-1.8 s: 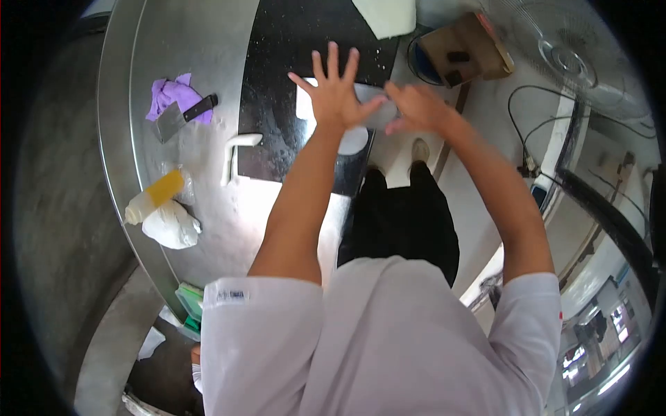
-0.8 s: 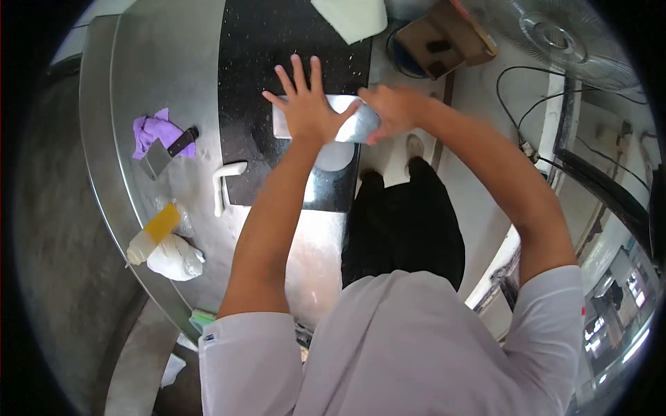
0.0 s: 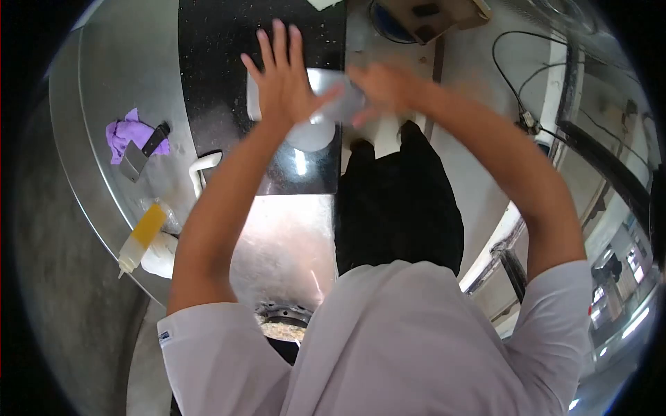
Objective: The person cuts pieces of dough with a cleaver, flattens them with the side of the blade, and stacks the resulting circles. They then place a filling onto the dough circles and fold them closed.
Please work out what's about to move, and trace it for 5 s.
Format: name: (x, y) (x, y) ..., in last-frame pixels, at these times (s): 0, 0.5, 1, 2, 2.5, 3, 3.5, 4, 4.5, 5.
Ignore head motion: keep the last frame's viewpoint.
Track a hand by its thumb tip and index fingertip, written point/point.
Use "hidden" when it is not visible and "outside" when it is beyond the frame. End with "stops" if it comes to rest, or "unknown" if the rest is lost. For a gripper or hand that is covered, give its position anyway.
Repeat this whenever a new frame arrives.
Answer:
green-handled cleaver: (307, 96) (299, 111) (300, 78) (369, 182) (306, 79) (335, 152) (322, 65) (270, 41) (243, 43) (228, 58)
white dough circle: (311, 131) (311, 131) (311, 131) (300, 139) (297, 146) (229, 120) (211, 128) (204, 139) (196, 145) (171, 195)
left hand: (343, 83)/(295, 24) (335, 109)/(319, 42) (332, 77)/(316, 14) (297, 118)/(312, 106) (298, 114)/(307, 111) (218, 110)/(216, 109) (196, 131)/(194, 127) (206, 150)/(191, 141) (195, 151)/(184, 150) (179, 197)/(161, 188)
right hand: (354, 120)/(356, 78) (338, 143)/(353, 100) (342, 114)/(346, 66) (390, 215)/(399, 196) (339, 123)/(341, 96) (370, 180)/(377, 158) (368, 64)/(368, 49) (310, 36)/(315, 24) (278, 44)/(273, 22) (198, 149)/(210, 157)

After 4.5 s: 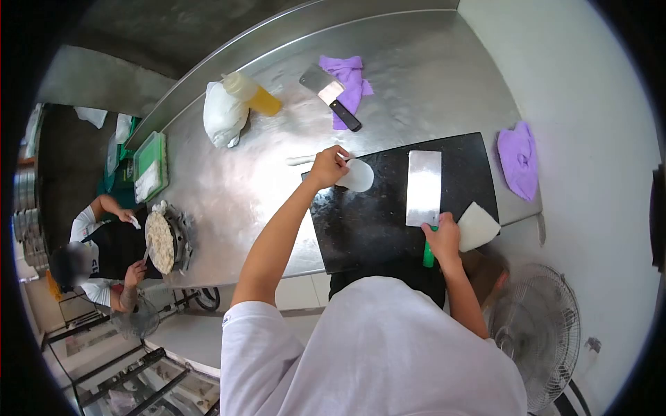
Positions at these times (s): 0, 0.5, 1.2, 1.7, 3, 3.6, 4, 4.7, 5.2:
long dough rope: (306, 159) (306, 159) (306, 159) (306, 159) (306, 159) (306, 159) (306, 159) (306, 159) (327, 158)
white dough circle: (356, 175) (354, 196) (302, 216) (301, 224) (316, 224) (316, 224) (320, 231) (450, 178) (464, 160)
left hand: (347, 168)/(346, 155) (339, 192)/(342, 169) (288, 222)/(284, 199) (289, 233)/(287, 205) (303, 239)/(299, 205) (303, 243)/(300, 205) (293, 235)/(317, 209) (354, 197)/(335, 181) (348, 186)/(333, 181)
right hand: (426, 222)/(440, 216) (371, 201)/(358, 200) (299, 221)/(311, 200) (298, 230)/(309, 211) (311, 232)/(321, 212) (308, 234)/(320, 212) (314, 244)/(320, 221) (448, 176)/(451, 168) (481, 167)/(498, 161)

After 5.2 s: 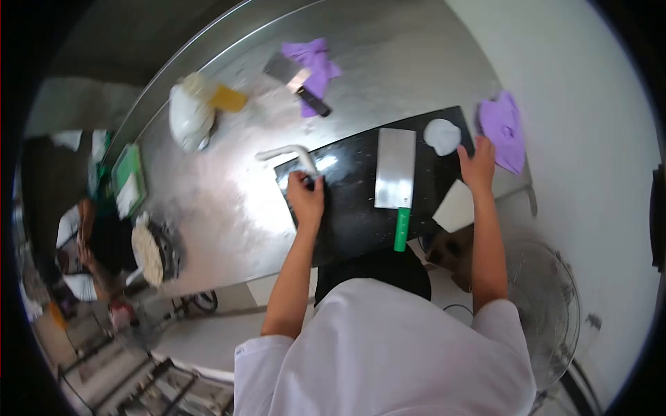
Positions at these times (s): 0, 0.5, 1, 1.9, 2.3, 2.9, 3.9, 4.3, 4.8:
green-handled cleaver: (395, 171) (388, 169) (307, 195) (409, 257) (414, 282) (464, 216) (408, 299) (345, 239) (359, 231)
long dough rope: (296, 149) (294, 166) (290, 162) (292, 167) stops
white dough circle: hidden hidden (287, 204) (342, 244) (356, 241) hidden hidden hidden hidden
left hand: (320, 176)/(304, 171) (293, 205)/(287, 193) (292, 206)/(285, 198) (346, 240)/(347, 236) (358, 232)/(373, 210) (388, 256)/(395, 221) (392, 241)/(396, 211) (365, 246)/(379, 213) (374, 246)/(405, 216)
right hand: (461, 142)/(479, 132) (393, 210)/(398, 195) (338, 213)/(341, 201) (392, 277)/(403, 274) (392, 295)/(399, 297) (455, 231)/(453, 240) (392, 309)/(386, 317) (344, 266)/(359, 257) (345, 259)/(372, 255)

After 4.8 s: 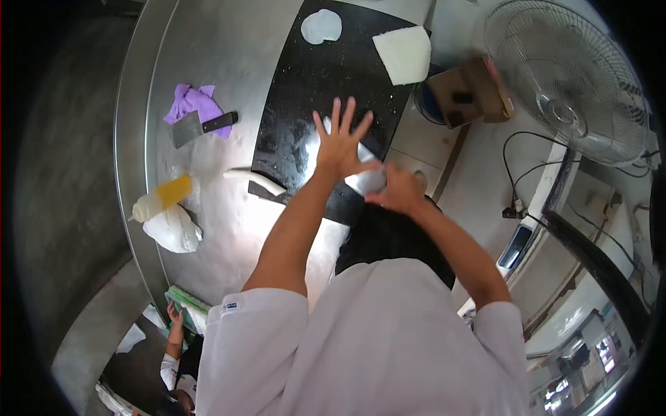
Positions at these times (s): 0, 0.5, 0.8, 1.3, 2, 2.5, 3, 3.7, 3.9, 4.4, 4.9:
green-handled cleaver: (352, 162) (356, 165) (354, 127) (354, 137) (364, 150) (367, 139) (364, 132) (365, 140) (367, 134) (357, 144) (367, 115)
left hand: (378, 160)/(371, 111) (380, 172)/(384, 122) (383, 133)/(382, 83) (384, 137)/(378, 88) (393, 156)/(391, 107) (399, 141)/(392, 91) (397, 132)/(381, 82) (396, 139)/(386, 91) (397, 130)/(379, 81) (385, 149)/(391, 103) (392, 124)/(400, 76)
right hand: (369, 196)/(386, 169) (365, 201)/(381, 172) (371, 165)/(388, 141) (379, 177)/(395, 148) (390, 184)/(404, 154) (396, 169)/(408, 135) (399, 160)/(406, 122) (400, 166)/(403, 130) (400, 159)/(400, 119) (382, 178)/(394, 144) (388, 150)/(403, 119)

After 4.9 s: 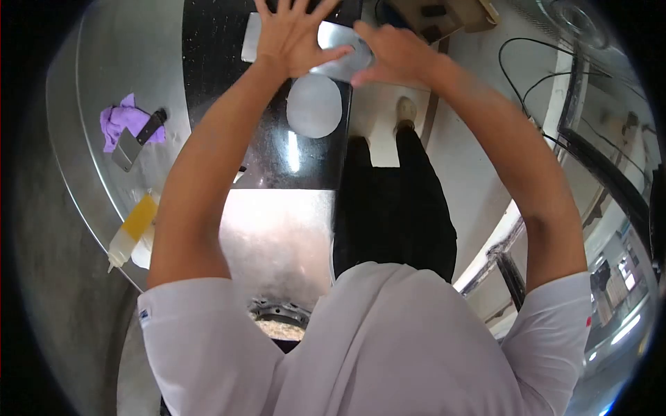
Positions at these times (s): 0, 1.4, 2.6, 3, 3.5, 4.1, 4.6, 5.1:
green-handled cleaver: (309, 47) (322, 150) (205, 160) (230, 149) (374, 45) outside outside (414, 42)
white dough circle: (314, 106) (263, 62) outside stops
white dough circle: hidden hidden hidden (241, 167) (326, 127) hidden hidden (318, 130)
left hand: (347, 48)/outside (246, 82)/(256, 58) (236, 182)/(222, 188) (234, 181)/(223, 187) (309, 139)/(303, 133) (341, 91)/(292, 57) (356, 104)/(311, 75) (278, 56)/(240, 48)
right hand: (352, 83)/(362, 38) (354, 178)/(365, 152) (214, 117)/(204, 112) (256, 124)/(238, 113) (401, 102)/(412, 82) (414, 15)/(411, 18) outside (422, 74)/(431, 87)

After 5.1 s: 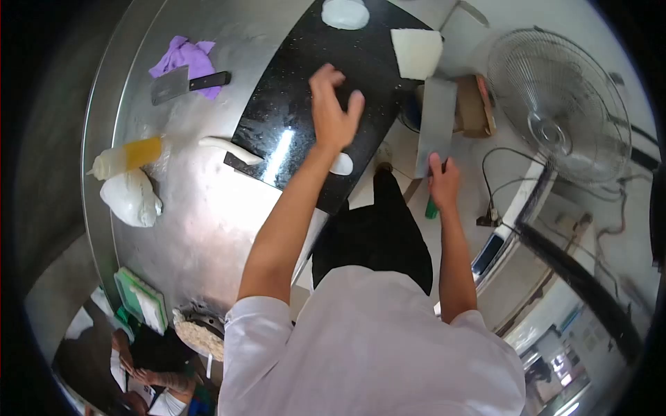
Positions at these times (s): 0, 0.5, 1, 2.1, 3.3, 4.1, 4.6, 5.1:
green-handled cleaver: (436, 129) (343, 169) (339, 135) (354, 155) (360, 124) (364, 114) (353, 121) (387, 89)
left hand: (364, 95)/(343, 74) (363, 151)/(340, 111) (372, 137)/(368, 85) (384, 165)/(390, 115) (391, 117)/(366, 66) (393, 120)/(393, 66) (373, 131)/(392, 81) (355, 136)/(386, 123)
right hand: (433, 151)/(433, 163) (360, 186)/(377, 177) (359, 173)/(377, 144) (366, 192)/(383, 164) (388, 159)/(397, 125) (383, 152)/(394, 122) (368, 159)/(388, 133) (386, 122)/(400, 109)

